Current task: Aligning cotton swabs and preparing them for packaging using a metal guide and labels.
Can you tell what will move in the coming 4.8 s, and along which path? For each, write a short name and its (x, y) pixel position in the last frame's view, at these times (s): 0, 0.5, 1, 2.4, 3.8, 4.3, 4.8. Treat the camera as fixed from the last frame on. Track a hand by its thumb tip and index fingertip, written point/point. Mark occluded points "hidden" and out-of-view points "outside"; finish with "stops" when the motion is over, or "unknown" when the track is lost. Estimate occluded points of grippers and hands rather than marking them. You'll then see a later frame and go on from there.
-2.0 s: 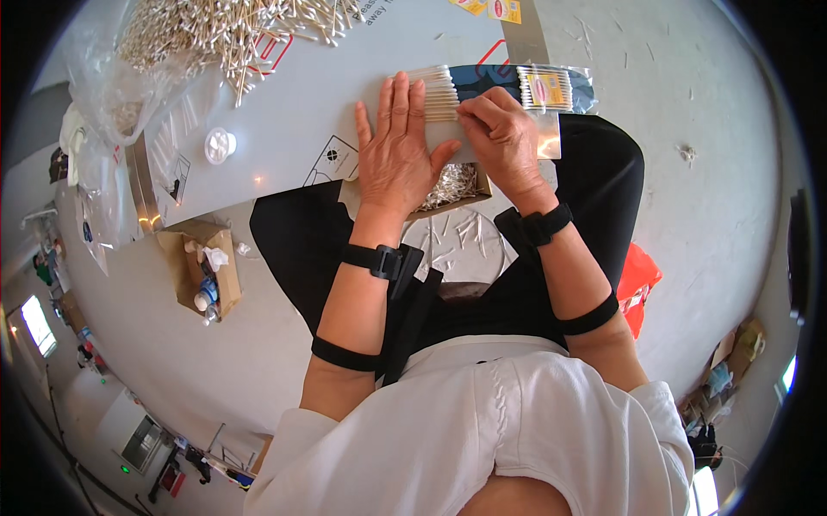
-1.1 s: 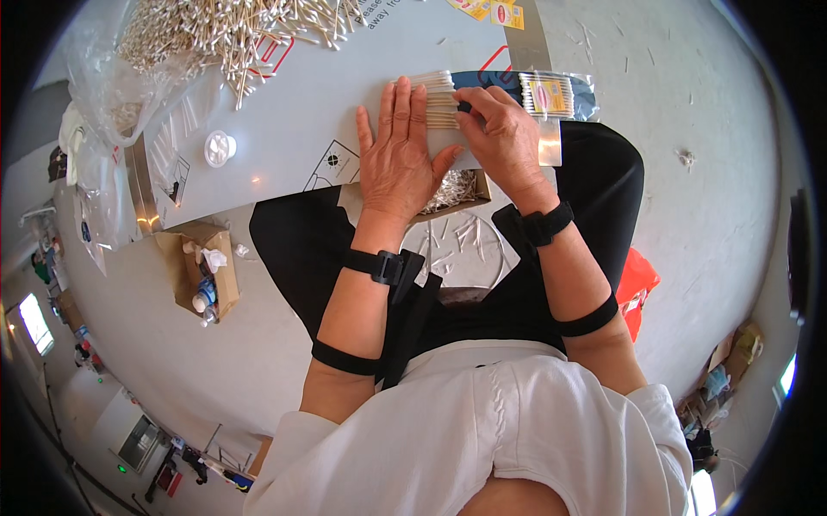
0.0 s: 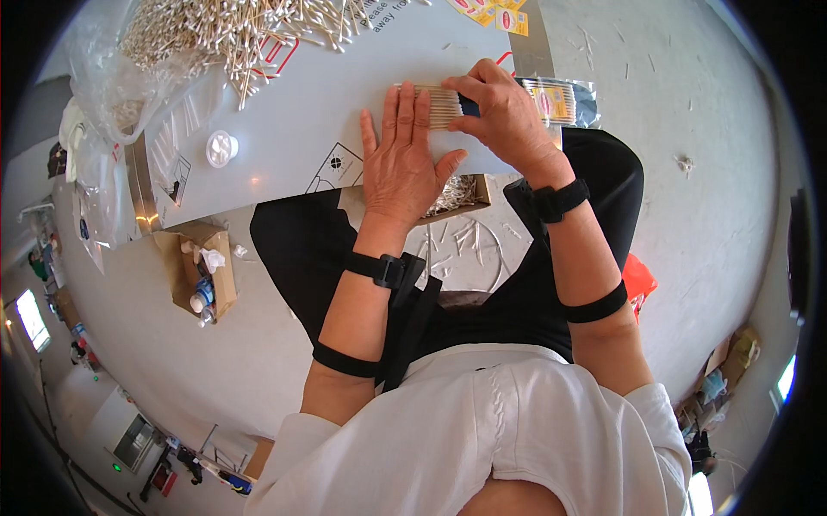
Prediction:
row of cotton swabs: (433, 107) (428, 108) (447, 104) hidden (527, 100) (551, 103) (548, 101)
dark metal guide strip: (472, 103) (472, 103) (472, 103) (472, 103) (496, 94) (489, 97) (486, 86)
right hand: (458, 122)/(449, 84) (485, 83)/(476, 60) (488, 79)/(477, 55) (522, 138)/(552, 75) (563, 82)/(549, 77) (566, 85)/(554, 83) (575, 85)/(581, 68)

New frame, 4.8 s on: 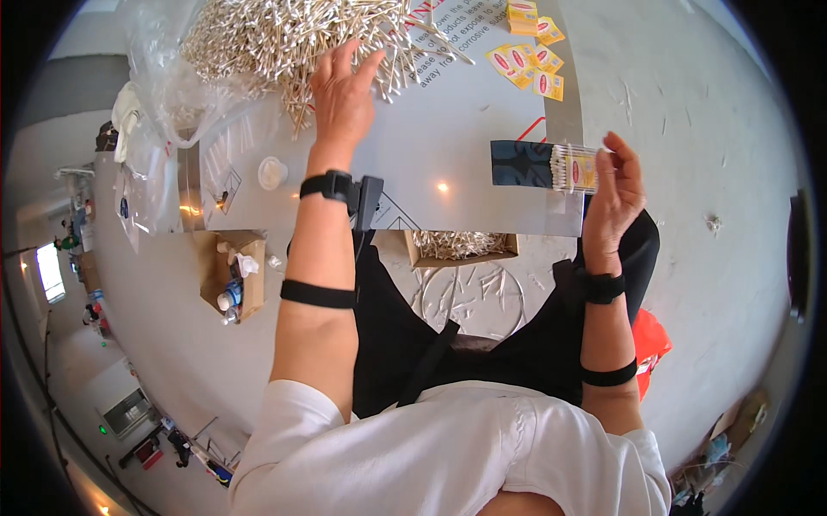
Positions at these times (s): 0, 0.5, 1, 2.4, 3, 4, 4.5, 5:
bunch of cotton swabs: hidden (438, 95) (431, 135) (455, 144) (449, 146) (440, 147) stops
left hand: (357, 83)/(375, 55) (452, 108)/(447, 100) (385, 132)/(371, 113) (468, 161)/(434, 114) (436, 143)/(403, 103) (434, 182)/(391, 137) (430, 180)/(391, 139) (418, 178)/(390, 142)
right hand: (601, 152)/(608, 135) (499, 142)/(503, 122) (453, 145)/(459, 109) (486, 130)/(481, 109) (489, 121)/(489, 114) (491, 132)/(493, 129) (503, 135)/(507, 134) (519, 115)/(517, 108)

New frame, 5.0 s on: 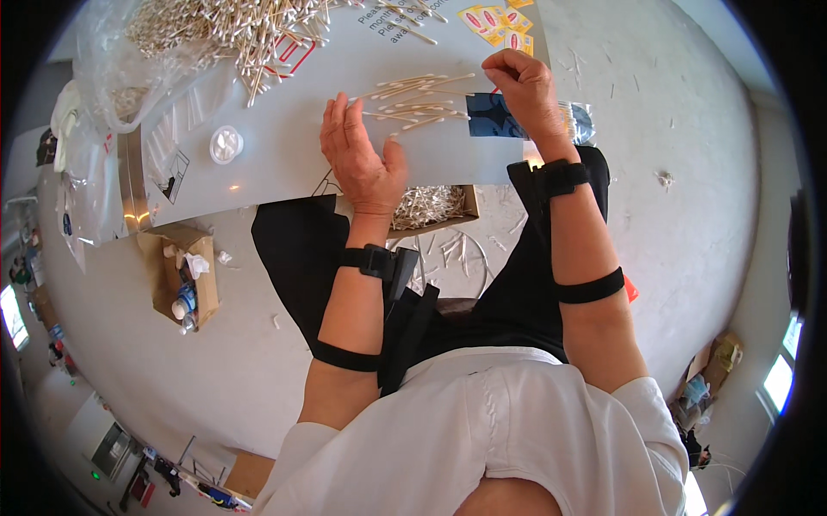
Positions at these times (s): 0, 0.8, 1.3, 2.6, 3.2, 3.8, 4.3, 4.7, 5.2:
bunch of cotton swabs: (416, 101) (416, 101) (416, 101) (427, 102) (428, 103) (432, 102) (437, 105) (437, 107) (447, 107)
left hand: (388, 138)/(359, 100) (372, 140)/(357, 103) (375, 139)/(363, 103) (429, 128)/(410, 79) (435, 118)/(395, 72) (385, 72)/(379, 52) (410, 56)/(413, 43) (393, 64)/(396, 43) (472, 143)/(441, 82)
right hand: (489, 73)/(487, 66) (462, 175)/(467, 169) (462, 110)/(469, 107) (448, 125)/(448, 113) (489, 82)/(479, 62) (476, 71)/(469, 52) (483, 59)/(463, 46) (483, 72)/(468, 56) (529, 79)/(500, 65)

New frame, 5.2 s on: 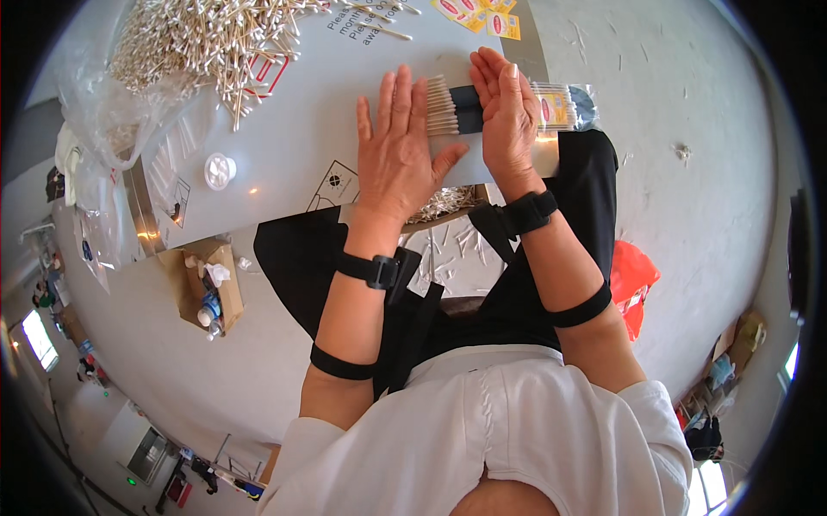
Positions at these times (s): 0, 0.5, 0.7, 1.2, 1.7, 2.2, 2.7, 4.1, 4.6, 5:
left hand: (462, 140)/(421, 79) (405, 93)/(361, 61) (384, 78)/(359, 54) (425, 133)/(408, 99) (433, 140)/(409, 111) (331, 110)/(332, 88) (396, 70)/(399, 63) (354, 103)/(341, 76) (467, 162)/(421, 79) (475, 161)/(433, 84)
right hand: (515, 64)/(484, 51) (476, 41)/(449, 30) (462, 52)/(437, 39) (441, 74)/(442, 71) (430, 81)/(435, 77) (464, 193)/(460, 188) (439, 172)/(426, 153) (500, 81)/(490, 63) (488, 122)/(489, 117) (477, 129)/(473, 124)

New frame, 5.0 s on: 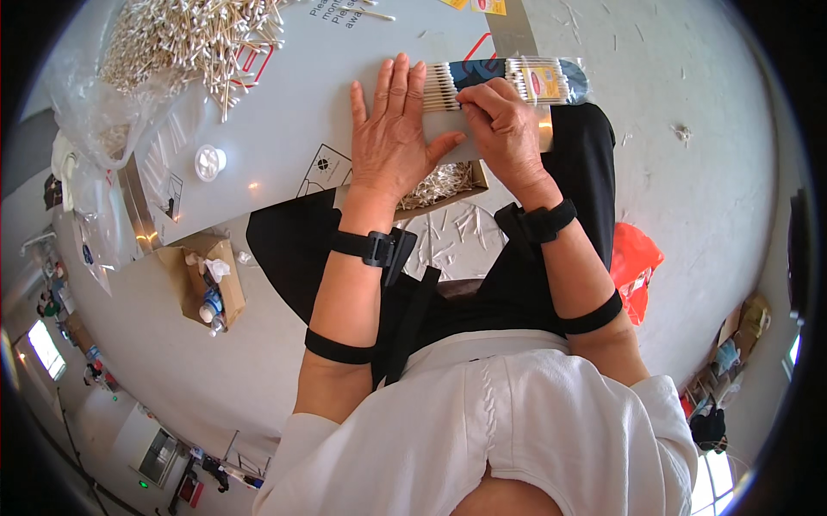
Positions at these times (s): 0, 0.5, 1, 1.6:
right hand: (468, 106)/(464, 101) (464, 107)/(461, 99) (462, 102)/(459, 93) (460, 100)/(455, 87)

